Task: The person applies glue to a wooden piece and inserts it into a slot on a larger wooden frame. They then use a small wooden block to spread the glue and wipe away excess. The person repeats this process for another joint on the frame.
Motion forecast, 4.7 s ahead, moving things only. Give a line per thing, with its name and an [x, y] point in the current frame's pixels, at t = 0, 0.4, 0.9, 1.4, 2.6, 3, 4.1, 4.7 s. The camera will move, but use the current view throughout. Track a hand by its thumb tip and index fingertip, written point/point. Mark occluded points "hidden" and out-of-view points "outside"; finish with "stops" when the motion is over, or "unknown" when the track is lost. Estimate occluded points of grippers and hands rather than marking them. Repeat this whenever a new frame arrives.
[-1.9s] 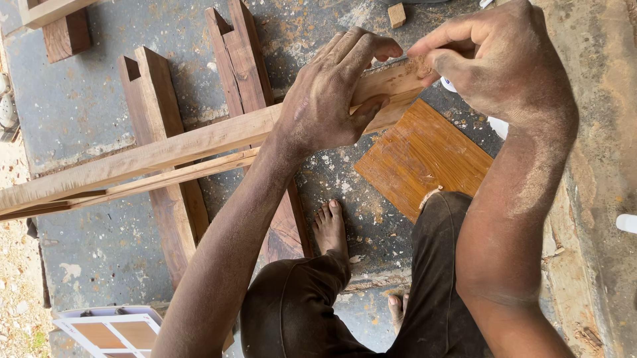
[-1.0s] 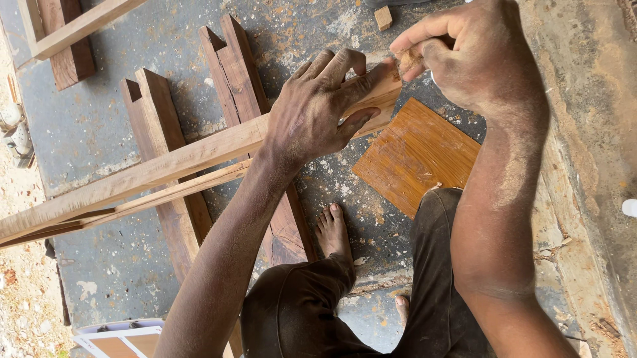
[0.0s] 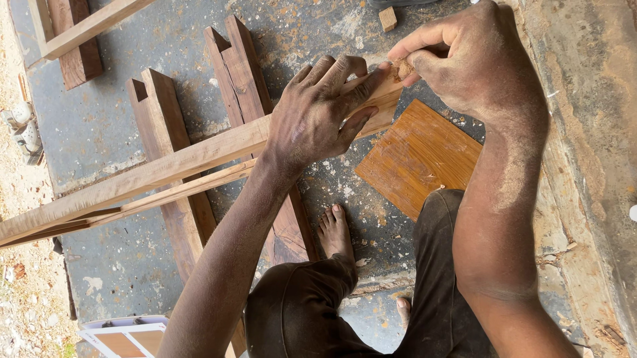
light wooden frame: [189, 167] [186, 167] [191, 165] [216, 163] [202, 166] [203, 166] [197, 158] [232, 142]
left hand: [376, 112]/[386, 63] [373, 112]/[386, 68] [373, 110]/[390, 69] [375, 112]/[385, 58] [372, 114]/[382, 56] [367, 112]/[379, 56] [366, 134]/[395, 94] [361, 139]/[405, 115]
right hand: [414, 46]/[400, 52] [405, 46]/[394, 44] [426, 31]/[414, 31] [392, 114]/[409, 60] [384, 121]/[396, 58] [381, 118]/[396, 58] [378, 124]/[404, 73] [389, 137]/[418, 90]

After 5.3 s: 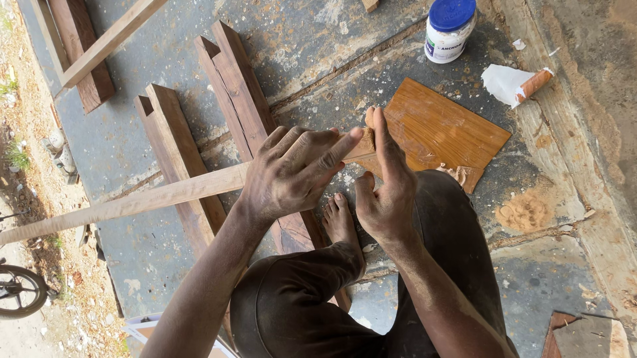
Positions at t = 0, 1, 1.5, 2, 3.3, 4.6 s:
light wooden frame: [194, 189] [204, 204] [244, 201] [199, 201] [215, 190] [213, 191]
white squeeze glue bottle: hidden outside outside outside [452, 92] [423, 95]
left hand: [339, 161]/[356, 131] [351, 176]/[320, 116] [354, 179]/[364, 128] [352, 192]/[381, 135] [339, 183]/[356, 139] [330, 185]/[351, 141]
right hand: [369, 167]/[381, 114] [417, 148]/[424, 117] outside outside [472, 110]/[473, 73] [431, 113]/[433, 97]

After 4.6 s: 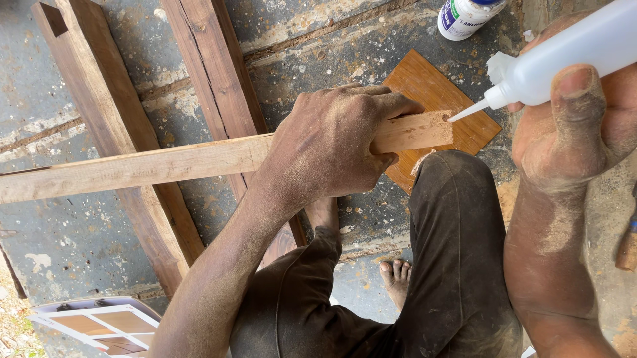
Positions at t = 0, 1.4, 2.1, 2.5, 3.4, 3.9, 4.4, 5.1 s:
white squeeze glue bottle: [569, 60] [570, 54] [572, 53] [573, 56] [576, 58] [577, 62] [577, 67] [578, 71]
left hand: [373, 160]/[410, 107] [380, 158]/[412, 106] [385, 160]/[414, 108] [388, 160]/[412, 109] stops
right hand: [563, 85]/[551, 64] [555, 83]/[567, 42] [551, 87]/[601, 26] [550, 87]/[603, 23] [553, 93]/[609, 24] [552, 97]/[614, 23] [551, 104]/[614, 28] [549, 108]/[610, 35]

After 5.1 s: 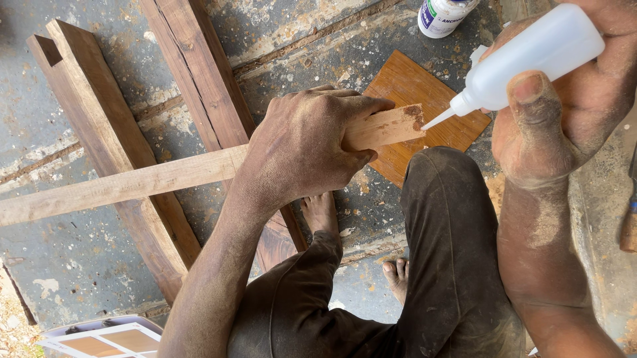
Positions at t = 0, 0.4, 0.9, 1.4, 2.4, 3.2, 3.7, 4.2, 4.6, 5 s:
light wooden frame: [199, 169] [199, 169] [196, 170] [195, 171] [201, 173] [208, 168] [212, 167] [216, 165] stops
white squeeze glue bottle: [530, 58] [529, 59] [531, 55] [525, 48] [526, 45] [532, 42] [539, 49] [536, 50] [538, 52] [533, 55]
right hand: [509, 96]/[559, 21] [507, 95]/[556, 24] [503, 92]/[552, 21] [503, 88]/[548, 20] [514, 73]/[561, 7] [522, 67]/outside [523, 72]/[571, 6] [521, 75]/[569, 8] [522, 75]/[570, 9] [517, 75]/[568, 11]

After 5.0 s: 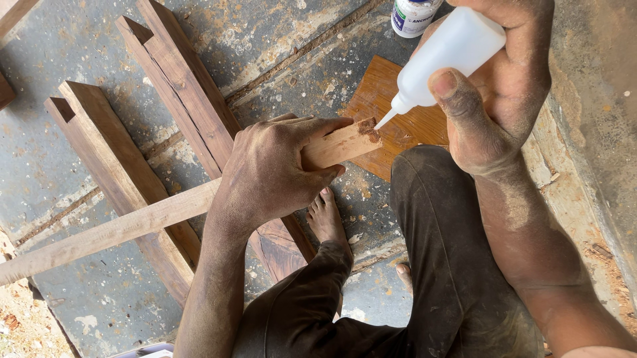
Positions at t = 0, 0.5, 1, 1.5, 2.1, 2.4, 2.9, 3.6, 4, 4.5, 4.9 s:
light wooden frame: [184, 206] [182, 206] [179, 208] [181, 210] [182, 212] [182, 215] [186, 243] [196, 253] [176, 249] [176, 248] [214, 240]
white squeeze glue bottle: [448, 58] [454, 57] [448, 66] [453, 57] [452, 56] [529, 21] [590, 145] [634, 145] [630, 152] [615, 156] [615, 156]
left hand: [340, 173]/[346, 119] [338, 174]/[343, 119] [338, 174]/[344, 118] [340, 174]/[347, 120] [346, 176]/[350, 120] [348, 175]/[352, 121] [331, 178]/[329, 128] [335, 192]/[325, 149] [335, 189]/[326, 148] [296, 194]/[326, 158] [330, 236]/[337, 173]
right hand: [436, 79]/[470, 12] [444, 77]/[478, 6] [438, 85]/[468, 15] [441, 78]/[475, 9] [443, 73]/[474, 0] [561, 25]/outside [575, 150]/[598, 138] [611, 145]/outside [616, 139]/outside [557, 177]/[581, 168] [466, 179]/[478, 161]

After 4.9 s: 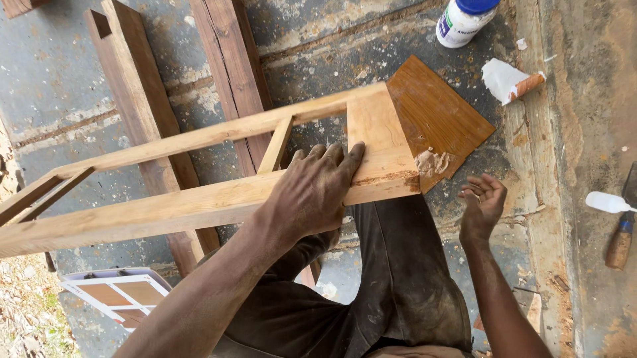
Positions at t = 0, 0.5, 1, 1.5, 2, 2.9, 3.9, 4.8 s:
light wooden frame: [224, 171] [231, 153] [224, 158] [194, 168] [200, 168] [186, 149] [162, 170] [190, 136]
left hand: [331, 201]/[356, 142] [340, 180]/[346, 116] [338, 174]/[342, 107] [364, 170]/[361, 112] [345, 160]/[356, 106] [307, 139]/[345, 107] [337, 105]/[368, 81] [356, 69]/[378, 41]
right hand: [466, 192]/[483, 179] [446, 210]/[448, 204] [431, 204]/[428, 200] [356, 220]/[341, 192] [311, 171]/[307, 153] [284, 170]/[280, 139] [302, 160]/[292, 122] [315, 149]/[297, 105]

